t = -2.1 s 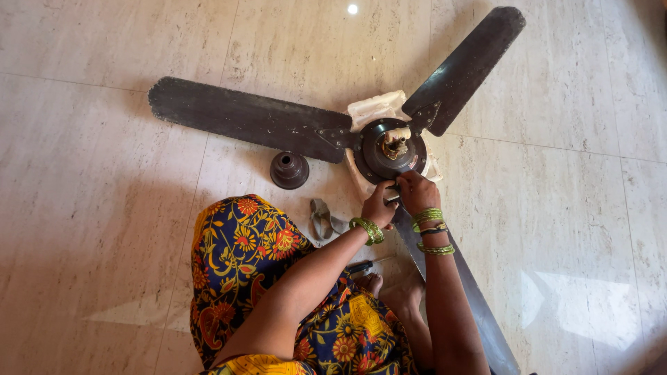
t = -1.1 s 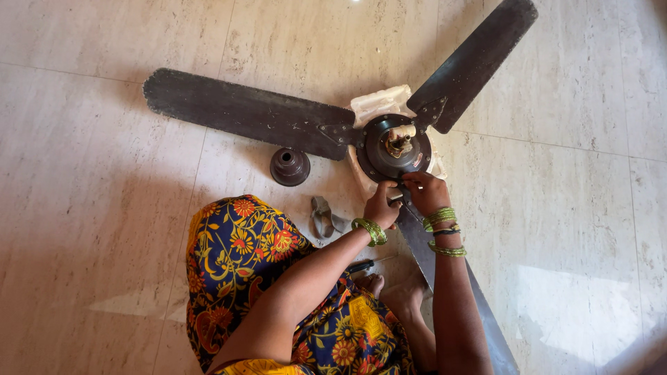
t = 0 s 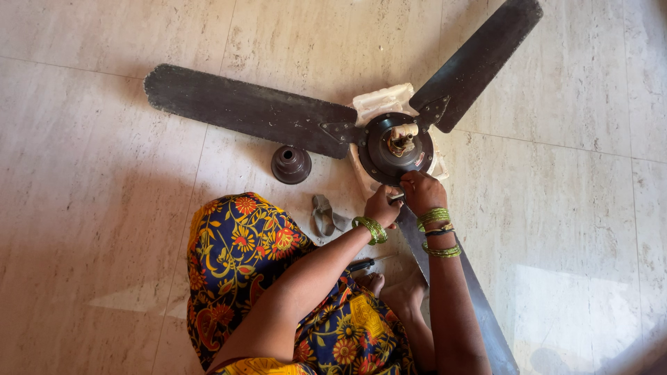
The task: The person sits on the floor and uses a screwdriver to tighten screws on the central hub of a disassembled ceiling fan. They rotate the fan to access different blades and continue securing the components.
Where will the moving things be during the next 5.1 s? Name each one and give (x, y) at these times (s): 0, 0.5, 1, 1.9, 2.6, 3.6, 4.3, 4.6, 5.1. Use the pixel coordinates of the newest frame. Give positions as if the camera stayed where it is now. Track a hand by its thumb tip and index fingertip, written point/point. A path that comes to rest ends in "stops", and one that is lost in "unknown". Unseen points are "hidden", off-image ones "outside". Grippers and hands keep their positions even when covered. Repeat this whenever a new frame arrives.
left hand: (401, 202)/(396, 193) (401, 203)/(398, 197) (404, 202)/(403, 194) (406, 201)/(400, 179) (405, 202)/(400, 181) (398, 198)/(400, 176) (392, 194)/(397, 180) (379, 198)/(395, 183) (383, 199)/(396, 182)

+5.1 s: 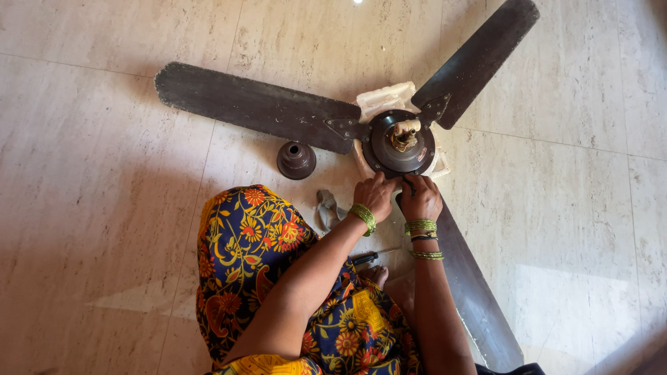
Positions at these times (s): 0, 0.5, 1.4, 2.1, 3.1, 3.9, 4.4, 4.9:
left hand: (386, 196)/(399, 179) (387, 191)/(398, 175) (398, 195)/(399, 198) stops
right hand: (406, 183)/(408, 178) (407, 178)/(408, 174) (406, 179)/(409, 174) (407, 176)/(408, 173) (406, 181)/(403, 175) (400, 185)/(403, 179) (422, 185)/(421, 179) (422, 185)/(423, 179)

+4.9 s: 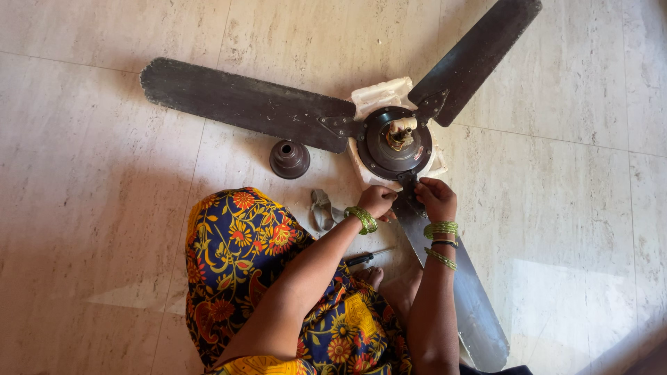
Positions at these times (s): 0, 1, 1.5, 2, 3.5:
dark brown fan blade: (462, 272) (447, 273) (438, 273) stops
right hand: (420, 186)/(421, 180) (437, 195)/(440, 194) (438, 202)/(440, 202) (438, 201)/(440, 200) (399, 175)/(405, 174)

